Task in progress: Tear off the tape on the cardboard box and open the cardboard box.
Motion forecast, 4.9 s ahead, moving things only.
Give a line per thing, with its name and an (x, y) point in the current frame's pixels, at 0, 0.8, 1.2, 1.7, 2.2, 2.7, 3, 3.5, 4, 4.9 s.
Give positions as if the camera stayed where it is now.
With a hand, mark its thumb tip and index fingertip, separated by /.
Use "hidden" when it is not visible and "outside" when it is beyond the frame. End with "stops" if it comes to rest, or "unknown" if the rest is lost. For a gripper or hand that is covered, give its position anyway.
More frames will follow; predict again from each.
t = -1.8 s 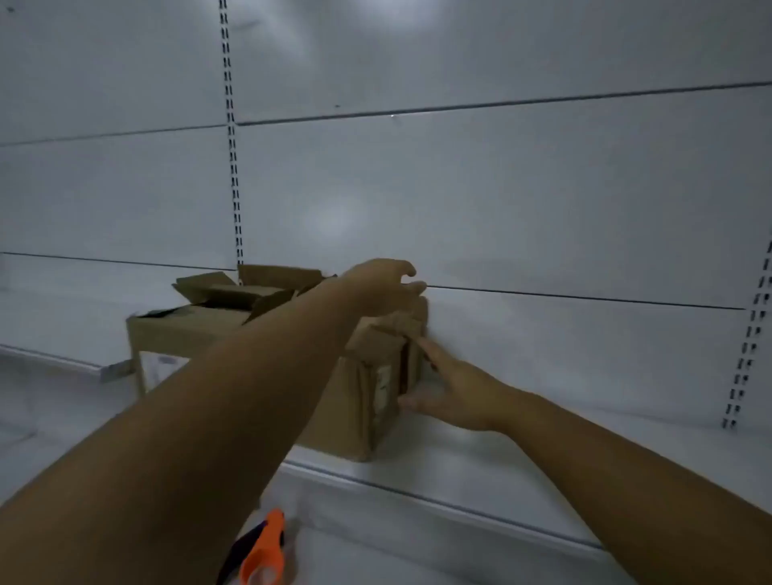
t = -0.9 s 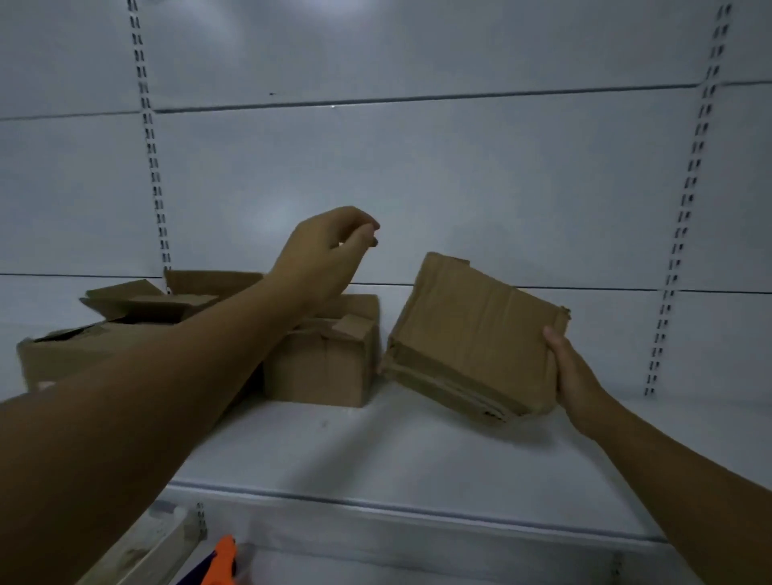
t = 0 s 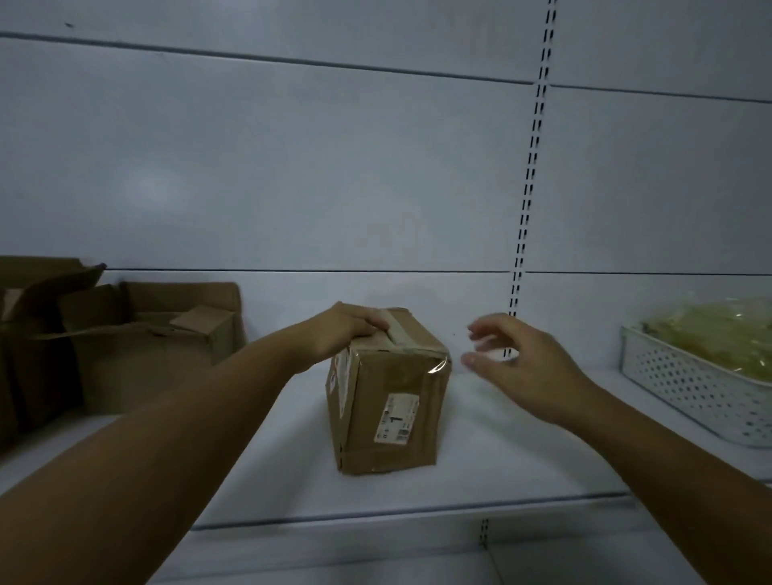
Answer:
small cardboard box with shipping labels: (388, 392) (386, 394) (386, 390) (378, 388) (375, 384) (378, 380) (378, 378) (378, 377) (378, 377) (402, 401)
strip of clear packing tape: (396, 335) (373, 336) (384, 336) (373, 332) (373, 331) (372, 325) (373, 324) (387, 328) (429, 330) (427, 334)
left hand: (374, 325)/(394, 328) (367, 329)/(381, 335) (415, 426)/(401, 329) (411, 390)/(399, 343) (407, 365)/(408, 337) (360, 368)/(381, 329) (363, 370)/(382, 321) (388, 368)/(385, 336) (455, 382)/(424, 304) (357, 398)/(398, 361)
right hand: (460, 351)/(463, 331) (387, 392)/(394, 352) (427, 326)/(419, 344) (425, 329)/(418, 346) (404, 401)/(404, 365) (397, 387)/(410, 392) (394, 379)/(403, 382) (467, 315)/(459, 327) (454, 299)/(452, 313) (447, 283)/(421, 306)

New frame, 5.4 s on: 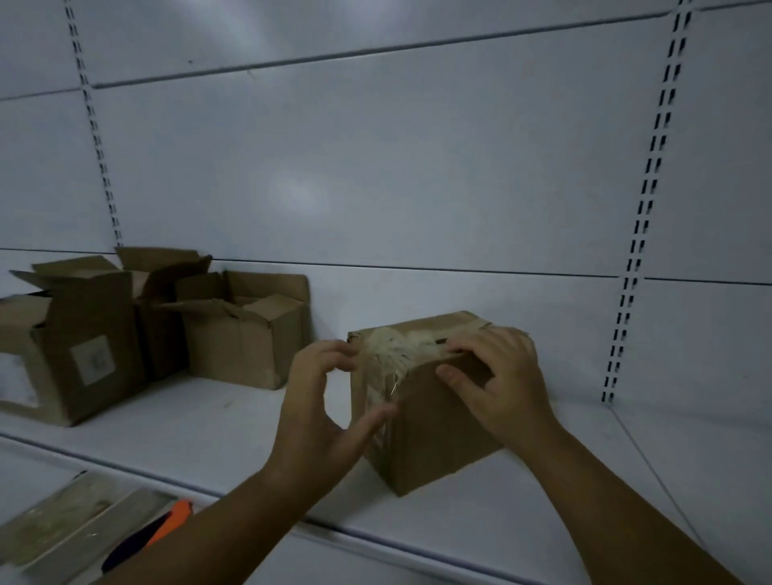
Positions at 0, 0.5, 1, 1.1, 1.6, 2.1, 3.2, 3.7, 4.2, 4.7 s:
small cardboard box with shipping labels: (432, 404) (436, 408) (421, 398) (416, 397) (399, 396) (387, 394) (392, 390) (382, 383) (392, 395) (388, 391)
strip of clear packing tape: (396, 350) (416, 346) (395, 335) (390, 333) (377, 332) (355, 327) (359, 324) (365, 318) (391, 322) (391, 314)
left hand: (394, 400)/(364, 355) (404, 379)/(414, 372) (373, 317)/(384, 313) (371, 310)/(380, 310) (370, 308)/(376, 315) (352, 357)/(333, 361) (358, 304)/(330, 316) (373, 319)/(360, 310) (365, 333)/(380, 316) (364, 333)/(381, 318)
right hand: (437, 358)/(444, 347) (436, 362)/(443, 350) (436, 362)/(439, 345) (438, 358)/(441, 343) (415, 346)/(430, 353) (369, 336)/(369, 340) (362, 366)/(372, 324) (353, 307)/(370, 337) (393, 309)/(391, 336) (400, 301)/(405, 334)

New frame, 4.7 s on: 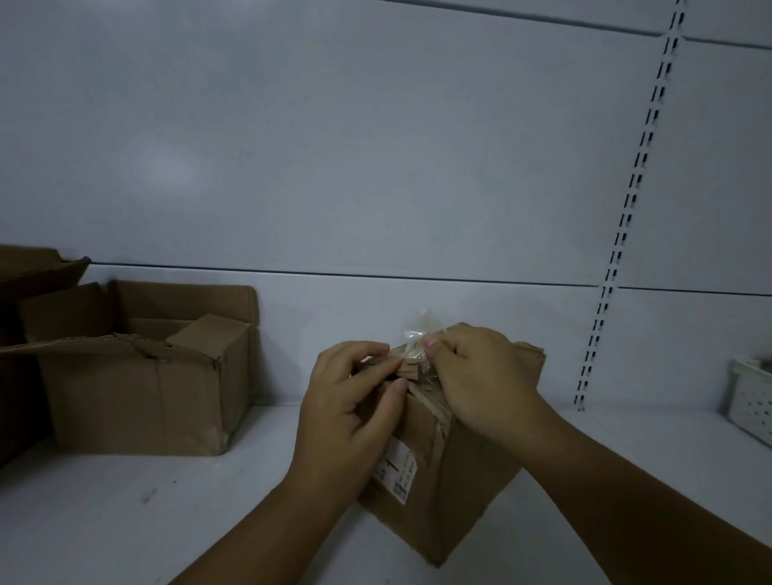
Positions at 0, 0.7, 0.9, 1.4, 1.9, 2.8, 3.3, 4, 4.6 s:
small cardboard box with shipping labels: (444, 452) (438, 448) (439, 450) (442, 454) (452, 439) (428, 429) (421, 425) (455, 430) (478, 411)
strip of clear packing tape: (420, 343) (409, 341) (410, 340) (441, 322) (513, 300) (554, 396) (552, 427) (641, 390) outside
left hand: (398, 374)/(407, 349) (391, 374)/(389, 352) (391, 372)/(394, 354) (386, 369)/(405, 377) (429, 434)/(441, 382) (522, 364)/(522, 349) (498, 356)/(513, 348) (573, 344)/(569, 316) (758, 402)/outside
right hand: (428, 326)/(430, 366) (422, 321)/(428, 369) (422, 322)/(430, 369) (454, 311)/(445, 345) (541, 277)/(506, 284) (564, 383)/(565, 418) (567, 420)/(590, 461) (657, 385)/(628, 400) (770, 403)/(734, 393)

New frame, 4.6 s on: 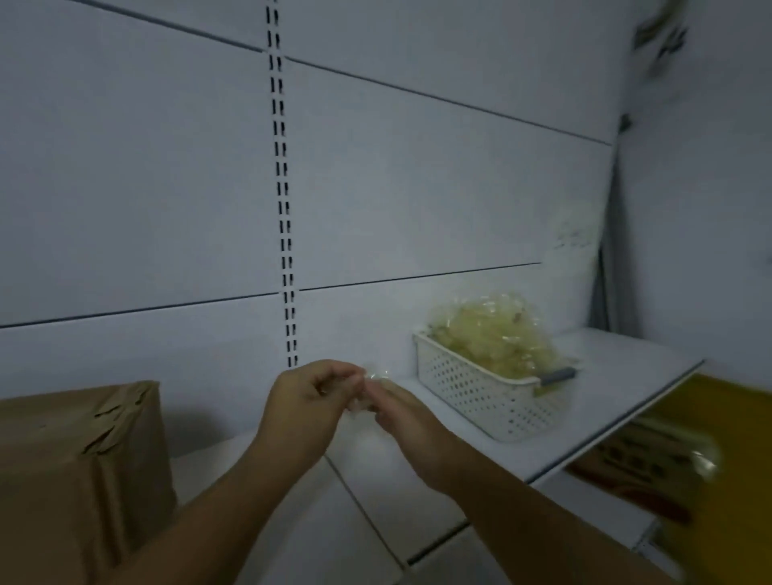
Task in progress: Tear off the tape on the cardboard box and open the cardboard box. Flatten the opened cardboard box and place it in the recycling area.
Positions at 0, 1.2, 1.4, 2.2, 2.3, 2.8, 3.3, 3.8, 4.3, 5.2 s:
small cardboard box with shipping labels: (78, 489) (78, 489) (78, 489) (78, 489) (78, 489) (28, 537) (42, 492) (107, 532) (81, 558) outside
strip of clear packing tape: (368, 386) (479, 338) (482, 321) hidden hidden hidden hidden hidden hidden hidden
left hand: (358, 378)/(371, 374) (477, 320)/(469, 328) (484, 314)/(483, 320) (464, 302)/(454, 310) (439, 292)/(426, 310) outside/(22, 426) outside/(5, 489) outside/(117, 575) outside (4, 555)/outside

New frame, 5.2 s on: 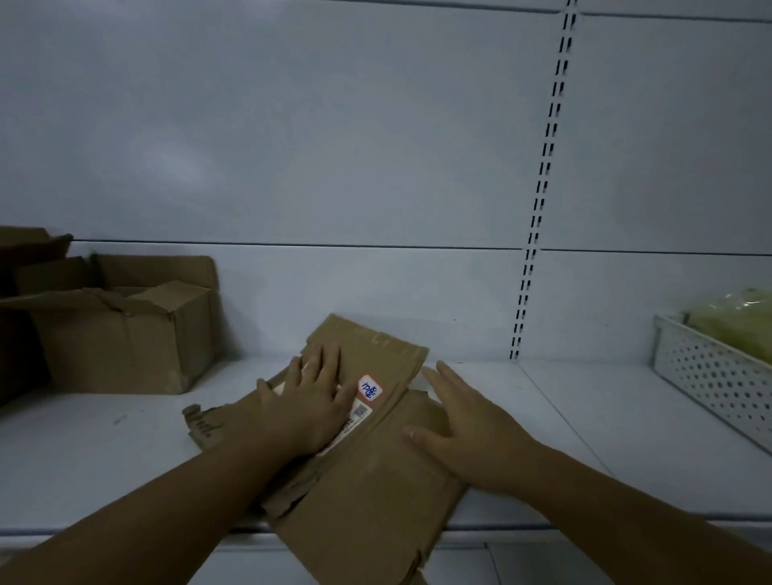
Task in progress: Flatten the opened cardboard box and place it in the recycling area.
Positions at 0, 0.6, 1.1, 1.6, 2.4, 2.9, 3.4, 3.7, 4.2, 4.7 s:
small cardboard box with shipping labels: (344, 446) (415, 431) (530, 438) (501, 454) (519, 466) (524, 469) outside outside outside outside
left hand: (355, 379)/(333, 338) (388, 390)/(384, 362) (356, 358)/(369, 354) (430, 454)/(463, 397) (426, 450)/(436, 427) (407, 381)/(396, 356) outside outside outside outside
right hand: (401, 428)/(417, 359) (397, 358)/(402, 332) (483, 352)/(470, 358) (469, 365)/(466, 377) (491, 366)/(510, 365) (600, 357)/(601, 378) outside unknown

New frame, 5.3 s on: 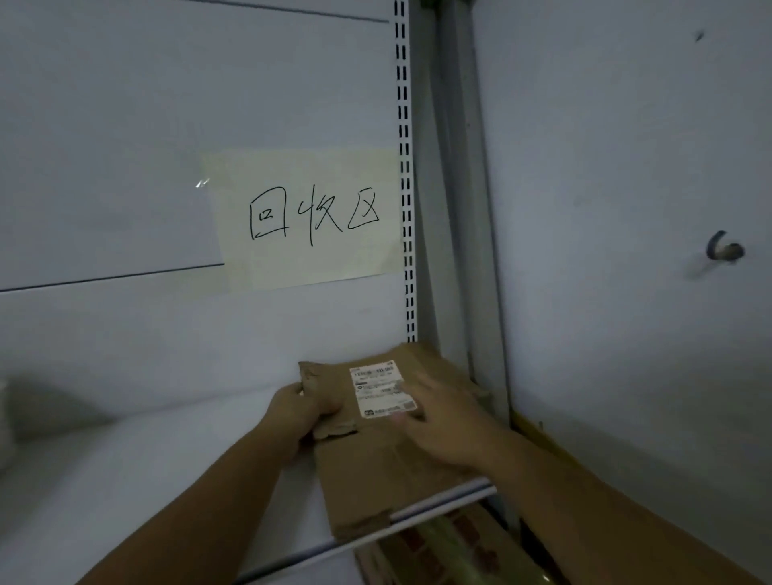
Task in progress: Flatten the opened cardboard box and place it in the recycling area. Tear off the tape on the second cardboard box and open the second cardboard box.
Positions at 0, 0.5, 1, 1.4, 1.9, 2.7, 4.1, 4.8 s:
small cardboard box with shipping labels: (392, 434) (396, 424) (337, 410) hidden hidden hidden hidden hidden
left hand: (343, 402)/(334, 396) (325, 400)/(328, 390) outside unknown
right hand: (388, 409)/(389, 378) (379, 418)/(382, 390) (112, 411)/(148, 356) unknown

